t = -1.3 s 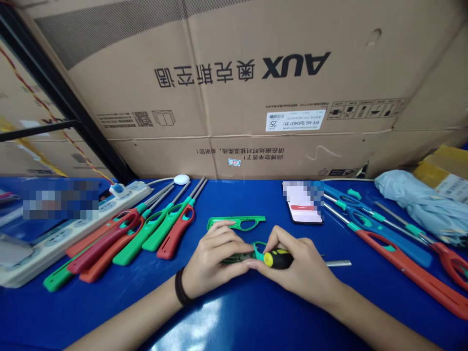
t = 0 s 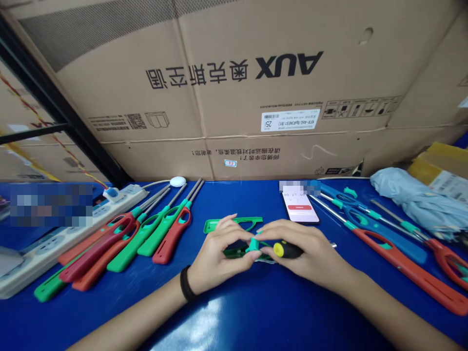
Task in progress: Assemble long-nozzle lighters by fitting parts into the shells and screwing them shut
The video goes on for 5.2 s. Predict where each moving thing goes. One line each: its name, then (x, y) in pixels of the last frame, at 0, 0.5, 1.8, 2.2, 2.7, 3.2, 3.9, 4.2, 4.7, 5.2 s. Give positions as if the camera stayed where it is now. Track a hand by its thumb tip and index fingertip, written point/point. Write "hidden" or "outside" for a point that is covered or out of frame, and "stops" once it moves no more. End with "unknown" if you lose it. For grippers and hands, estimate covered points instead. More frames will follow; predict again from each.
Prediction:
black and yellow screwdriver: (291, 251) (288, 255) (283, 253) (284, 253) (283, 256) (287, 249) (284, 255) (285, 253) (310, 246) (308, 269)
small teal lighter trigger: (253, 246) (258, 243) (253, 250) (253, 252) (255, 252) stops
left hand: (259, 253)/(259, 246) (254, 238)/(252, 259) (253, 266)/(247, 250) (253, 266)/(250, 255) (252, 264)/(258, 255) (253, 264)/(257, 251) (252, 265)/(254, 253) stops
right hand: (269, 250)/(259, 240) (276, 248)/(254, 240) (272, 255)/(260, 256) (274, 256)/(259, 255) (277, 258)/(261, 258) (278, 256)/(265, 253) (279, 261)/(264, 259) (276, 258)/(262, 258) (298, 255)/(291, 253) (294, 269)/(286, 266)

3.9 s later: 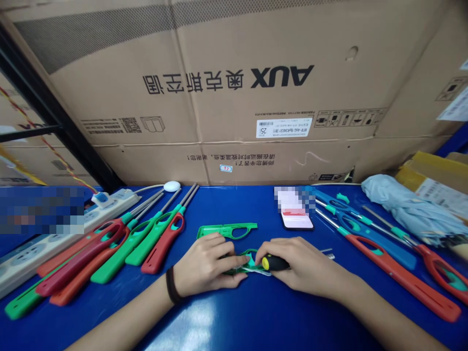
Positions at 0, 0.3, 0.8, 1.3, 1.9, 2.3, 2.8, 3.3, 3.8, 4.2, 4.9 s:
black and yellow screwdriver: (279, 263) (279, 261) (304, 254) (303, 277) (295, 275) (304, 271) (301, 272) (295, 275) (296, 276) (310, 265) (306, 269)
left hand: (246, 274)/(249, 261) (246, 273)/(248, 262) (246, 275)/(248, 261) (245, 274)/(248, 262) (248, 274)/(250, 266) (247, 269)/(248, 267) (252, 262)/(254, 262) (250, 258)/(260, 256) (241, 255)/(261, 257) (244, 259)/(259, 260) (251, 266)/(259, 261)
right hand: (274, 269)/(258, 268) (271, 266)/(256, 266) (293, 263)/(285, 260) (289, 278)/(281, 275) (283, 272)/(276, 273) (291, 269)/(274, 268) (291, 270)/(271, 269) (285, 272)/(266, 269) (288, 272)/(266, 268) (292, 263)/(283, 261) (292, 267)/(284, 267)

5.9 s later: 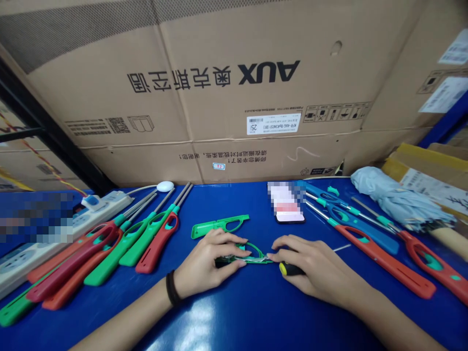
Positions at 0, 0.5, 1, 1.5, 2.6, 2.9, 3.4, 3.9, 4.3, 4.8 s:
black and yellow screwdriver: (295, 269) (301, 262) (316, 244) (313, 247) (308, 250) (307, 256) (301, 264) (298, 267) (297, 268) (295, 269)
green lighter body with metal nozzle: (245, 256) (243, 256) (244, 256) (244, 256) (245, 259) (245, 260) (250, 263) stops
green lighter shell cover half: (220, 225) (223, 227) (223, 217) (222, 214) (241, 254) (241, 255) (245, 259) stops
left hand: (245, 265)/(253, 257) (222, 234)/(224, 221) (224, 230)/(226, 207) (215, 226)/(220, 213) (237, 264)/(240, 248) (235, 269)/(238, 249) (244, 282)/(247, 250) (227, 274)/(241, 252) (229, 276)/(240, 251) (228, 271)/(241, 256)
right hand: (288, 267)/(270, 264) (288, 258)/(275, 258) (299, 237)/(288, 234) (298, 241)/(285, 239) (295, 244)/(282, 243) (290, 252)/(278, 249) (281, 266)/(272, 258) (278, 266)/(272, 264) (279, 268)/(273, 267) (278, 269)/(268, 268)

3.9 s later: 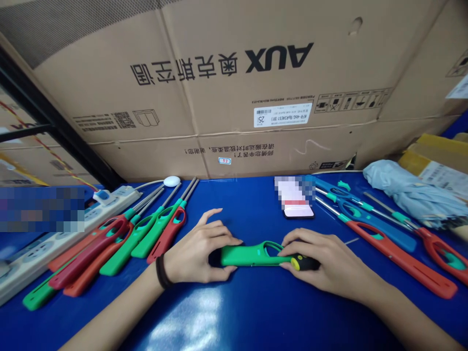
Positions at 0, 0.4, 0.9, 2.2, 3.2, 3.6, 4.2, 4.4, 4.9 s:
black and yellow screwdriver: (308, 263) (307, 263) (304, 265) (299, 273) (312, 255) (318, 247) (310, 254) (315, 255) (309, 265)
green lighter body with metal nozzle: (258, 259) (260, 258) (259, 259) (261, 261) (267, 248) (266, 245) (260, 251) (259, 248) (262, 258)
green lighter shell cover half: (253, 254) (255, 255) (254, 255) (257, 257) (262, 244) (262, 241) (255, 249) (255, 247) (258, 256)
left hand: (236, 268)/(249, 246) (238, 270)/(249, 246) (237, 265)/(249, 250) (252, 269)/(250, 250) (246, 254)/(248, 239) (241, 251)/(245, 237) (239, 230)/(236, 228) (248, 253)/(243, 232) (254, 271)/(252, 259)
right hand: (287, 261)/(280, 259) (288, 264)/(282, 262) (287, 264)/(277, 263) (296, 266)/(274, 258) (290, 257)/(282, 240) (297, 250)/(290, 241) (292, 251)/(283, 236) (296, 250)/(286, 238) (284, 266)/(281, 254)

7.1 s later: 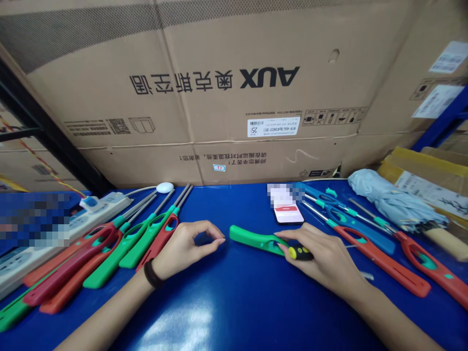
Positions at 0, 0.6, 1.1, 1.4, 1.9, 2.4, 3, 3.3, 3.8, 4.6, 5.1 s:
black and yellow screwdriver: (303, 253) (292, 280) (293, 280) (292, 279) (293, 280) (307, 246) (255, 222) (250, 230) (245, 233) (243, 247) (242, 244)
green lighter body with metal nozzle: (267, 244) (259, 257) (259, 257) (259, 257) (259, 259) (262, 260) (275, 280) stops
green lighter shell cover half: (263, 241) (255, 256) (255, 256) (255, 256) (255, 258) (257, 259) (271, 279) (270, 281) (269, 281) stops
left hand: (224, 240)/(222, 242) (229, 242)/(235, 241) (227, 243)/(235, 244) (226, 244)/(235, 245) (226, 249)/(237, 243) (229, 273)/(235, 248) (245, 297)/(249, 265) (245, 296)/(249, 265) (245, 296)/(248, 266) (244, 293)/(245, 268) (243, 290)/(243, 270)
right hand: (286, 247)/(276, 238) (288, 275)/(270, 281) (286, 275)/(270, 282) (286, 276)/(271, 282) (285, 276)/(270, 281) (291, 249)/(280, 237) (263, 204)/(241, 213) (254, 213)/(235, 225) (255, 219)/(231, 229) (233, 250)/(240, 232) (236, 250)/(229, 234)

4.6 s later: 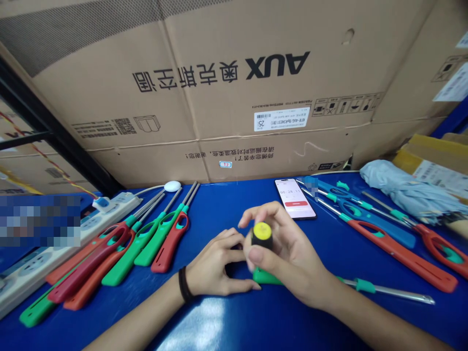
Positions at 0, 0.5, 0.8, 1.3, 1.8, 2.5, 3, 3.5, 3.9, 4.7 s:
black and yellow screwdriver: (261, 244) (261, 241) (264, 245) (264, 248) (259, 250) (265, 237) (261, 247) (261, 251) stops
left hand: (259, 289)/(258, 264) (258, 286)/(256, 266) (258, 288)/(255, 267) (259, 287)/(255, 268) (259, 288)/(252, 270) (257, 284)/(259, 261) (259, 288)/(254, 268) (260, 288)/(248, 272) (259, 287)/(249, 273) (257, 286)/(260, 262)
right hand: (252, 247)/(256, 228) (257, 248)/(245, 231) (246, 264)/(260, 230) (261, 235)/(249, 238) (266, 225)/(243, 256) (251, 246)/(260, 221) (268, 227)/(245, 235) (269, 230)/(240, 252) (267, 239)/(240, 244) (251, 268)/(265, 243)

